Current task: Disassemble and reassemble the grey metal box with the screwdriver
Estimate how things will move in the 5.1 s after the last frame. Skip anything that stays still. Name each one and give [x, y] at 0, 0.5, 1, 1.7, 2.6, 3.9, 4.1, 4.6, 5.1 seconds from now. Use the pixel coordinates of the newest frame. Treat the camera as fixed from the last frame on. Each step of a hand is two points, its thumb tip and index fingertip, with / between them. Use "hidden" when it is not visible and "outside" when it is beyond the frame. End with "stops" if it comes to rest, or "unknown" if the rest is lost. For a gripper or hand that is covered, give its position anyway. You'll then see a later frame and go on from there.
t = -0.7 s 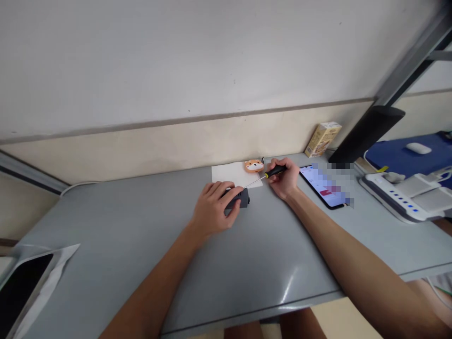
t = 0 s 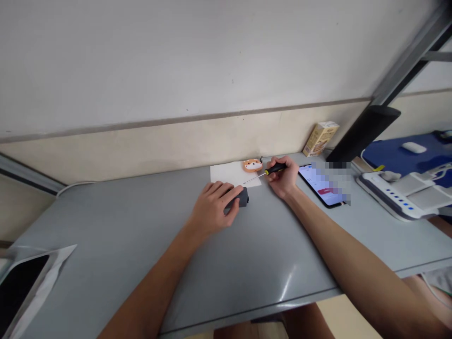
black and yellow screwdriver: [269, 171] [270, 166] [285, 171] [272, 190] [258, 203] [255, 206] [253, 206] [268, 182] [270, 172]
left hand: [236, 201]/[244, 191] [241, 201]/[248, 192] [224, 203]/[228, 193] [230, 194]/[232, 194] [229, 196]/[237, 194] [228, 200]/[236, 200] [229, 200]/[236, 201] [242, 205]/[242, 206] [221, 181]/[222, 182]
right hand: [277, 161]/[276, 164] [281, 150]/[276, 160] [303, 149]/[290, 167] [263, 183]/[275, 195] [248, 192]/[252, 211] [249, 193]/[253, 212] [253, 190]/[256, 208] [277, 162]/[270, 176] [279, 159]/[273, 167]

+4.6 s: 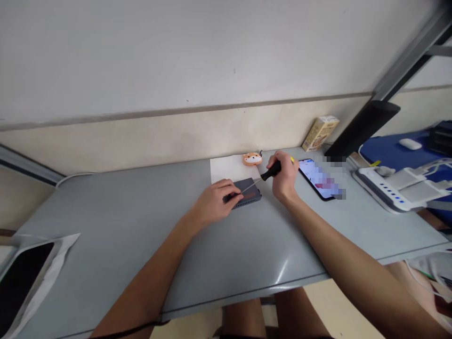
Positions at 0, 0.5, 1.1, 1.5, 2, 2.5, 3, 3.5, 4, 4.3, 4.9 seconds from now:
black and yellow screwdriver: [268, 174] [270, 166] [276, 162] [265, 172] [257, 184] [258, 184] [261, 170] [255, 169] [256, 165] [265, 164] [273, 177]
grey metal box cover: [245, 192] [241, 193] [242, 195] [228, 205] [226, 204] [227, 205] [236, 211] [237, 208] [237, 208] [237, 208] [249, 197]
small black screw: hidden hidden hidden hidden hidden [245, 214] [239, 184] [227, 182] hidden hidden hidden
left hand: [242, 196]/[242, 198] [221, 173]/[222, 174] [245, 199]/[244, 185] [225, 191]/[236, 185] [223, 190]/[237, 187] [231, 194]/[238, 187] [236, 198]/[234, 195] [231, 184]/[231, 183] [221, 177]/[222, 177] [225, 184]/[227, 177] [253, 209]/[255, 189]
right hand: [277, 155]/[270, 169] [279, 152]/[272, 161] [288, 149]/[280, 156] [271, 155]/[267, 167] [256, 166]/[257, 179] [255, 167]/[256, 180] [268, 154]/[264, 165] [265, 153]/[259, 164] [268, 151]/[260, 161] [277, 147]/[269, 159] [269, 161]/[275, 175]

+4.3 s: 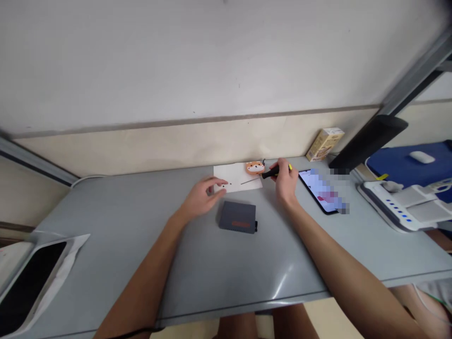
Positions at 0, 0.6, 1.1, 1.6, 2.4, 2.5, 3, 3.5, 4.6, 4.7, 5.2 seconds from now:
black and yellow screwdriver: [267, 174] [274, 189] [256, 193] [269, 188] [261, 189] [255, 194] [255, 189] [265, 178] [273, 174] [275, 174] [278, 175]
grey metal box cover: [238, 217] [250, 206] [249, 206] [267, 203] stops
metal box base with green circuit board: hidden hidden [232, 209] [239, 208] stops
left hand: [227, 192]/[229, 185] [253, 219]/[256, 199] [235, 207]/[246, 191] [227, 209]/[238, 197] [222, 196]/[234, 198] [221, 195]/[233, 197] [229, 200]/[236, 202] [235, 197]/[235, 200] [240, 184]/[239, 187] [244, 181]/[242, 183] [250, 206]/[247, 188]
right hand: [280, 159]/[271, 169] [270, 173]/[276, 187] [263, 175]/[260, 190] [272, 171]/[271, 184] [265, 172]/[262, 187] [257, 176]/[255, 192] [262, 172]/[257, 185] [275, 164]/[269, 172] [284, 161]/[277, 169] [285, 161]/[279, 169] [288, 161]/[281, 169]

